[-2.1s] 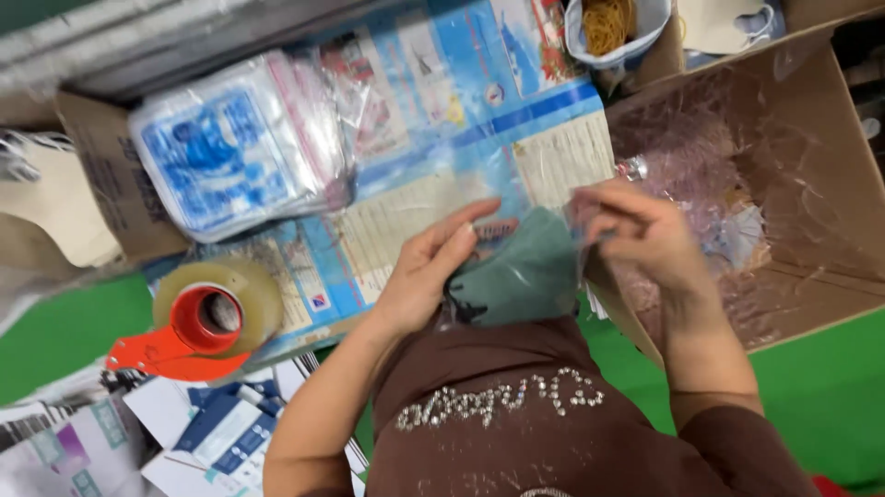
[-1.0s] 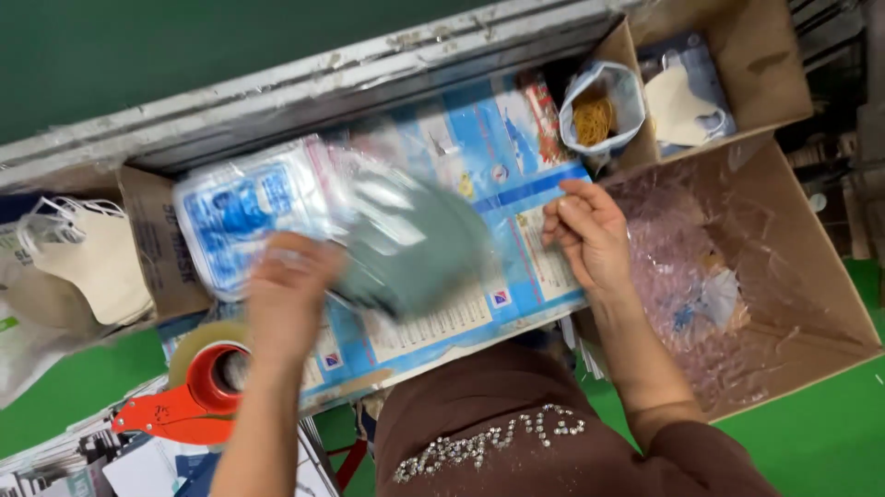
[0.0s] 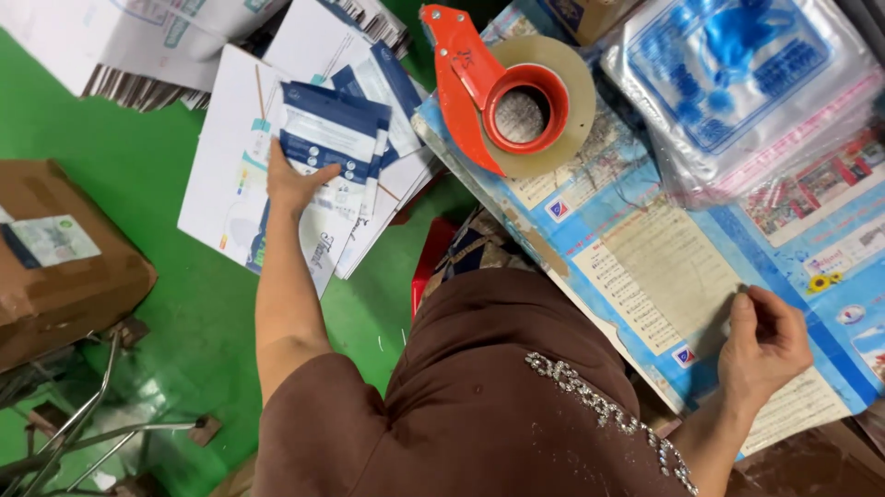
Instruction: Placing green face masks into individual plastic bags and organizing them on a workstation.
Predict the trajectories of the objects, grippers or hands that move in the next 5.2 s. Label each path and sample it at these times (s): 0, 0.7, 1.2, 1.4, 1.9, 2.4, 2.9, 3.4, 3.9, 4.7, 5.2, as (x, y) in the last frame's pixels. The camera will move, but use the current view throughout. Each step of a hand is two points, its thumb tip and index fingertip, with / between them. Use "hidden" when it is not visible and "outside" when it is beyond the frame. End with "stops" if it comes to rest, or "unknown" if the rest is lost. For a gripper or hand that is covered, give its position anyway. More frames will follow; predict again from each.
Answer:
navy and white mask pouch: (329, 149) outside outside outside outside stops
stack of green face masks: hidden hidden outside outside outside (783, 347) (696, 425) (668, 345) (700, 349) (634, 373) (795, 296)
left hand: (340, 171)/(274, 140) outside outside outside (658, 169)/(693, 122) (701, 317)/(766, 301) (707, 289)/(730, 329) (640, 333)/(696, 318) (635, 336)/(643, 331) (610, 347)/(651, 354) (723, 182)/(749, 171)
right hand: (745, 300)/(752, 294) (721, 314)/(732, 299) (770, 331)/(798, 313) outside outside (745, 385)/(815, 345) (651, 365)/(683, 342) (649, 347)/(721, 327) (658, 380)/(702, 342) (644, 355)/(689, 331) (737, 285)/(751, 267)

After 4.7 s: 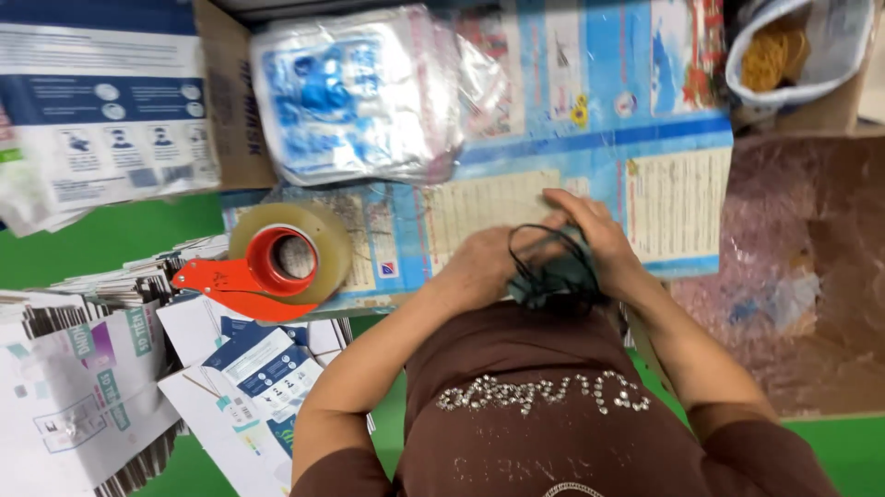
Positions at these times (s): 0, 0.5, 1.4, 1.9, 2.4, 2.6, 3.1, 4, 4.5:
stack of green face masks: (553, 269) (550, 102) (522, 147) (516, 245) (517, 233) (521, 236) (534, 271) (584, 268) (558, 318)
clear plastic bag: hidden (355, 89) (431, 177) (520, 242) (519, 218) (521, 217) (535, 260) (583, 256) (558, 314)
left hand: (527, 269)/(549, 243) (400, 127)/(397, 106) (434, 189)/(421, 154) (537, 291)/(538, 219) (511, 216)/(494, 210) (498, 213)/(489, 204) (520, 237)/(520, 162) (541, 222)/(567, 206) (486, 271)/(501, 271)
right hand: (558, 240)/(551, 195) (525, 138)/(525, 110) (495, 177)/(498, 142) (505, 266)/(498, 240) (630, 168)/(640, 166) (627, 196)/(654, 193) (536, 183)/(534, 158) (702, 233)/(692, 232) (622, 277)/(613, 277)

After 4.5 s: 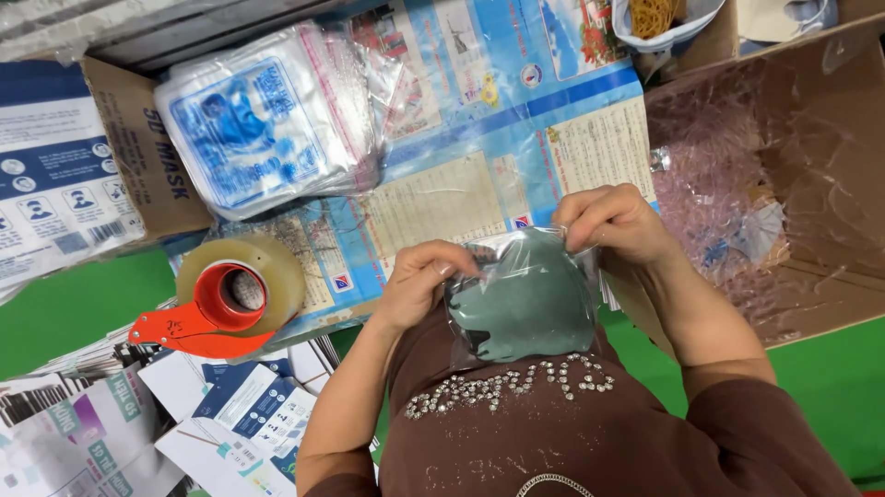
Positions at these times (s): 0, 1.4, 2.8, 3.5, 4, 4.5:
stack of green face masks: (526, 297) outside hidden hidden hidden hidden
clear plastic bag: (526, 293) outside hidden hidden hidden hidden
stack of green face masks: hidden outside (490, 236) (454, 200) (377, 74) (441, 149)
clear plastic bag: hidden hidden hidden (253, 118) (260, 115) (348, 180)
left hand: (454, 265)/(469, 262) (376, 172)/(371, 137) (485, 256)/(481, 201) (373, 189)/(378, 166) (282, 96)/(277, 93) (358, 206)/(321, 174)
right hand: (581, 245)/(573, 247) outside (494, 226)/(482, 175) (455, 222)/(425, 164) (370, 120)/(375, 86) (418, 191)/(417, 146)

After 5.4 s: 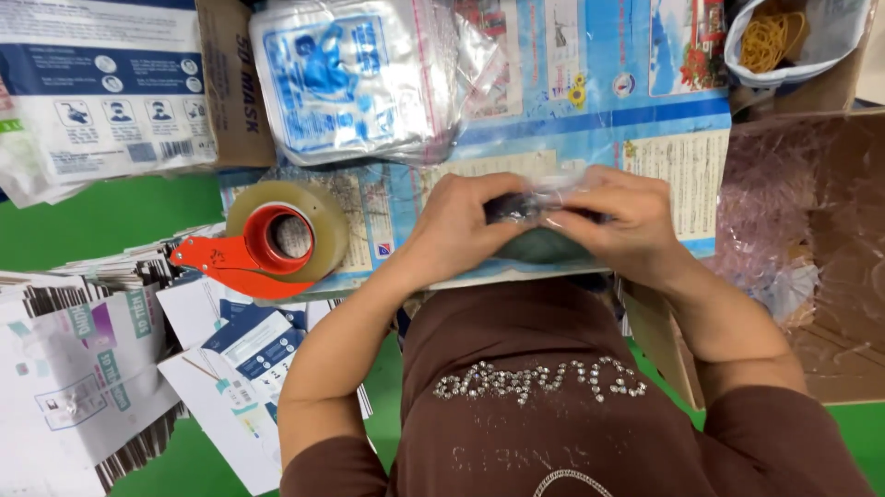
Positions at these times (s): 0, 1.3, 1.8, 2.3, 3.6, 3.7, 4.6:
stack of green face masks: (539, 228) (547, 263) (547, 248) (560, 311) hidden hidden hidden
clear plastic bag: (539, 218) (546, 252) (549, 235) (563, 306) hidden hidden hidden
stack of green face masks: hidden hidden hidden hidden outside outside (539, 223)
left hand: (533, 224)/(530, 195) (525, 230)/(519, 158) (506, 209)/(528, 184) (490, 249)/(515, 243) (345, 174)/(340, 150) (371, 180)/(365, 150) (399, 195)/(421, 160)
right hand: (553, 216)/(557, 198) (535, 170)/(533, 142) (721, 271)/(733, 280) (616, 241)/(610, 229) outside outside (565, 278)/(566, 212)

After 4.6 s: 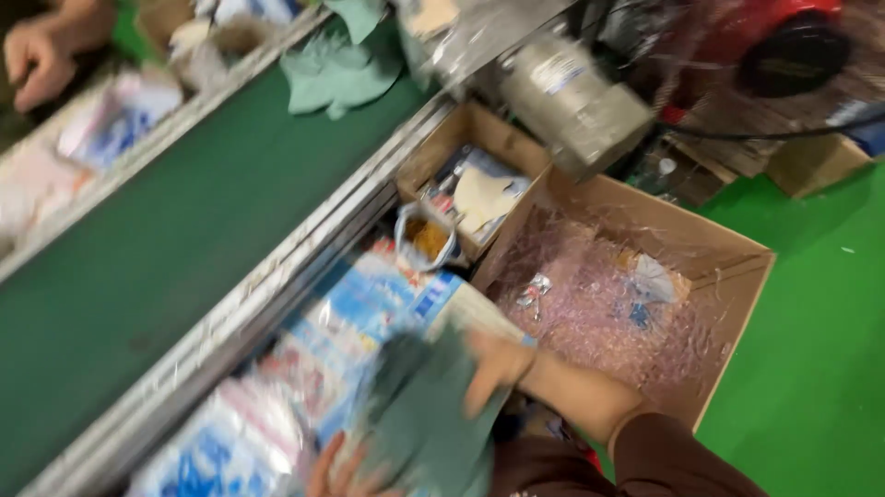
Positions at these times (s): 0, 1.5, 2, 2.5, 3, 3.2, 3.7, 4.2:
stack of green face masks: (422, 414) (405, 457) (412, 435) (324, 355) (283, 385) (291, 392) (313, 429) (326, 455)
clear plastic bag: hidden hidden hidden (194, 463) (199, 466) (203, 477) (281, 472) (335, 456)
left hand: (327, 495)/(333, 452) (412, 447)/(404, 420) (420, 429)/(401, 391) (264, 447)/(248, 437) (212, 441)/(210, 440) (248, 457)/(244, 450) (299, 469)/(279, 448) (342, 460)/(332, 445)
right hand: (441, 436)/(407, 398) (430, 432)/(403, 406) (428, 399)/(397, 379) (348, 395)/(333, 375) (291, 409)/(281, 384) (302, 418)/(295, 401) (354, 456)/(325, 427) (388, 434)/(368, 420)

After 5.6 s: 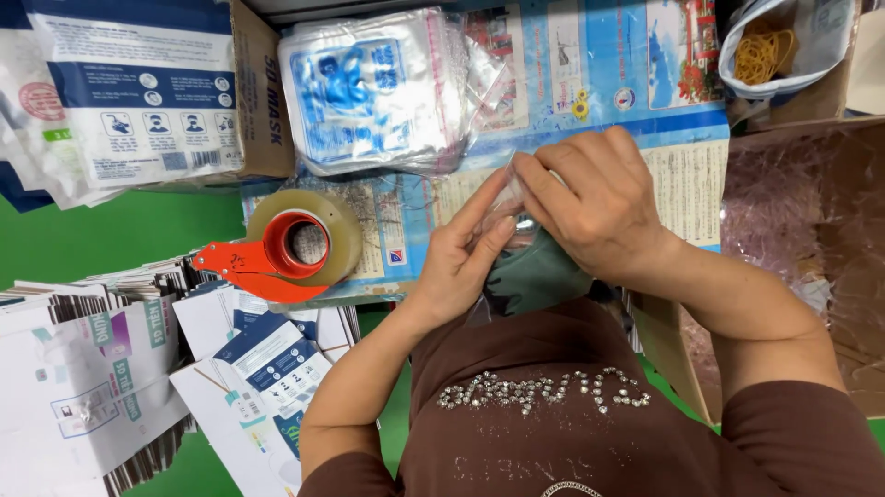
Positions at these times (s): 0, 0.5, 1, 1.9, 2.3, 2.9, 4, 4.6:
stack of green face masks: (536, 269) (548, 246) (575, 298) outside outside outside hidden hidden
clear plastic bag: (532, 255) (543, 234) (571, 291) outside outside outside hidden hidden
stack of green face masks: hidden hidden hidden hidden hidden (521, 126) (532, 221) (540, 245)
left hand: (507, 224)/(504, 169) (491, 205)/(512, 168) (513, 237)/(537, 215) (306, 113)/(278, 106) (375, 171)/(377, 151) (513, 165)/(503, 124) (528, 247)/(520, 179) (523, 252)/(540, 213)
right hand: (522, 181)/(521, 155) (792, 268)/(800, 258) (624, 246)/(618, 233) outside unknown

